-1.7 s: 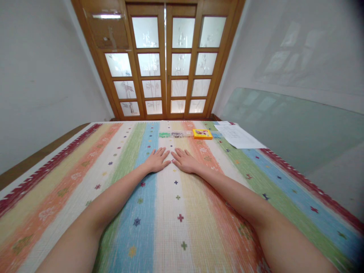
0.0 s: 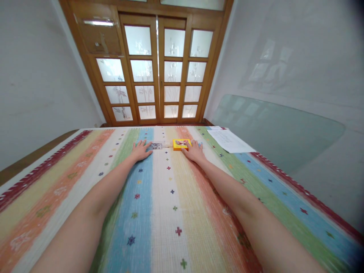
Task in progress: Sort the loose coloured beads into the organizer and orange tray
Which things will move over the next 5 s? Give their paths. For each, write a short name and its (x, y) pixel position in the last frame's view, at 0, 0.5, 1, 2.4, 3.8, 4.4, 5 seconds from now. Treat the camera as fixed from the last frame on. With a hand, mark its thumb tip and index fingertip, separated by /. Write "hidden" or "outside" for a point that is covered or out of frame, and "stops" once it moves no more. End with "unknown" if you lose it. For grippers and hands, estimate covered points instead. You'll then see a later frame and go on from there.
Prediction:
orange box with yellow picture lid: (181, 144) (164, 150) (168, 146) stops
clear plastic box for blue beads: (196, 145) (183, 149) (182, 148) (160, 159) (161, 155) stops
small clear plastic box for yellow beads: (167, 145) (151, 149) hidden (152, 147) stops
clear plastic box for brown beads: (156, 146) (139, 151) stops
clear plastic box for green beads: (143, 145) (124, 151) stops
pile of small coloured beads: hidden hidden hidden hidden (159, 157) (163, 167) (163, 167)
left hand: (153, 151)/(152, 143) (134, 156)/(134, 147) (156, 159)/(159, 152) (161, 166)/(160, 155) (151, 158)/(156, 160) (155, 158)/(159, 160) (158, 161)/(160, 153)
right hand: (182, 149)/(187, 142) (171, 154)/(173, 147) (184, 152)/(183, 144) (164, 165)/(162, 160) (169, 157)/(163, 152) (170, 159)/(163, 151) (164, 162)/(163, 146)

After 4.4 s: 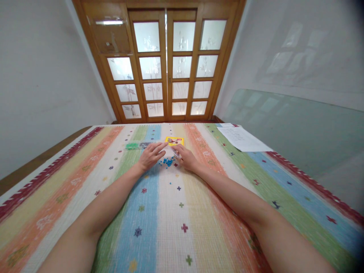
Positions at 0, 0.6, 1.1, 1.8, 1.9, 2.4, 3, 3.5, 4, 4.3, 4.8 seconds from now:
clear plastic box for blue beads: (168, 152) (167, 151) (166, 150) (191, 144) (191, 143) (194, 142) stops
left hand: (161, 154)/(165, 156) (165, 157)/(166, 149) (169, 155)/(164, 144) (179, 173)/(183, 164) (177, 169)/(179, 161) (181, 183)/(187, 170) (179, 170)/(182, 168) (177, 169)/(177, 170) (162, 152)/(162, 156) (161, 151)/(162, 152) (162, 151)/(162, 149)
right hand: (176, 156)/(170, 147) (170, 159)/(169, 143) (172, 156)/(168, 146) (192, 146)/(192, 142) (189, 145)/(189, 140) (174, 150)/(175, 138) (173, 151)/(175, 144) (178, 144)/(177, 143) (182, 136)/(181, 137) (186, 134)/(183, 134) (190, 137)/(186, 136)

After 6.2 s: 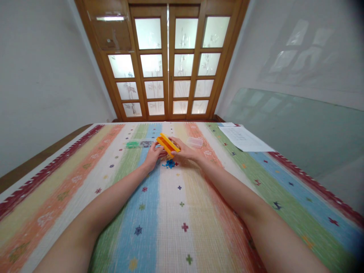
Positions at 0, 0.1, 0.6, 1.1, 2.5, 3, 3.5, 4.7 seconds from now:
orange box with yellow picture lid: (168, 144) (168, 145) (167, 149) (164, 145) (176, 141) stops
small clear plastic box for yellow beads: (159, 142) (159, 142) (159, 142) (159, 142) (159, 142) (161, 139) (167, 144) (171, 148)
left hand: (165, 146)/(162, 143) (165, 146)/(164, 143) (163, 146)/(163, 144) (161, 146)/(161, 143) (178, 169)/(181, 163) (177, 165)/(182, 163) (167, 150)/(167, 150) (166, 156)/(169, 143)
right hand: (170, 153)/(168, 138) (170, 156)/(167, 139) (167, 167)/(163, 143) (166, 154)/(161, 148) (168, 143)/(167, 139) (165, 141)/(163, 135) (174, 144)/(173, 139) (180, 147)/(175, 143)

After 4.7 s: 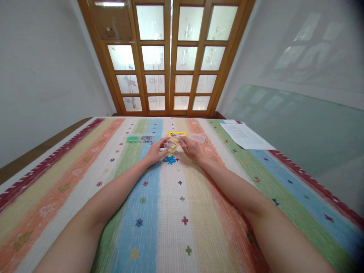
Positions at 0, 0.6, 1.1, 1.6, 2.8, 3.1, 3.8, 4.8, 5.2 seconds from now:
small clear plastic box for yellow beads: (172, 143) (174, 146) (169, 141) (159, 137) (162, 139) stops
left hand: (167, 151)/(170, 139) (162, 148)/(171, 140) (170, 147)/(167, 134) (160, 139)/(158, 133) (162, 147)/(163, 147) (175, 161)/(176, 152) (176, 164)/(180, 157) (150, 144)/(151, 134) (151, 141)/(152, 132)
right hand: (181, 142)/(177, 138) (182, 147)/(176, 143) (177, 146)/(173, 139) (181, 142)/(177, 141) (175, 143)/(169, 147) (191, 143)/(185, 144) (185, 134)/(179, 137) (184, 136)/(178, 144) (179, 139)/(177, 145)

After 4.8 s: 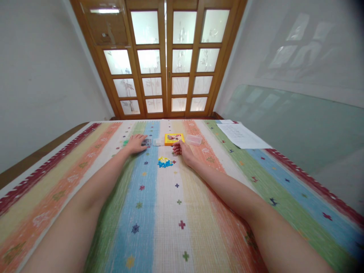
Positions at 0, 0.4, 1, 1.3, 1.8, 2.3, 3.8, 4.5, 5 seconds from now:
clear plastic box for brown beads: (146, 142) (147, 140) (164, 150) (164, 150) (166, 152) (165, 151) (156, 140) (145, 143) (149, 140)
left hand: (147, 147)/(148, 137) (148, 144)/(148, 135) (166, 154)/(166, 143) (166, 154)/(166, 141) (163, 158)/(164, 138) (157, 153)/(164, 139) (155, 143)/(149, 133) (143, 143)/(136, 139) (145, 146)/(144, 141)
right hand: (180, 138)/(175, 146) (175, 142)/(173, 147) (169, 154)/(167, 147) (169, 155)/(166, 148) (173, 150)/(169, 146) (176, 152)/(172, 148) (171, 152)/(166, 143) (174, 148)/(170, 146) (173, 150)/(172, 150)

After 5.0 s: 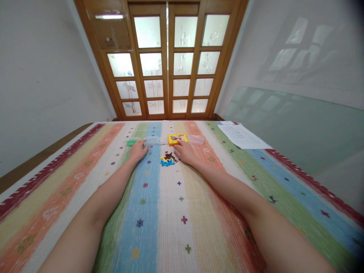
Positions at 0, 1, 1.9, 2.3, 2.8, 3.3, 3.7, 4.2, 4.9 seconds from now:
clear plastic box for green beads: (131, 142) (135, 139) (166, 148) (169, 149) (165, 150) (164, 148) (164, 147) (163, 144) (150, 135)
left hand: (148, 146)/(146, 141) (139, 141)/(134, 134) (167, 154)/(165, 143) (162, 155)/(163, 137) (154, 153)/(163, 140) (153, 149)/(161, 141) (153, 148)/(160, 141) (165, 152)/(160, 139) (147, 138)/(144, 132)
right hand: (175, 150)/(174, 150) (174, 147)/(171, 145) (173, 151)/(168, 148) (179, 146)/(175, 143) (176, 153)/(170, 151) (174, 156)/(168, 150) (172, 156)/(167, 148) (171, 152)/(166, 144) (188, 139)/(186, 138)

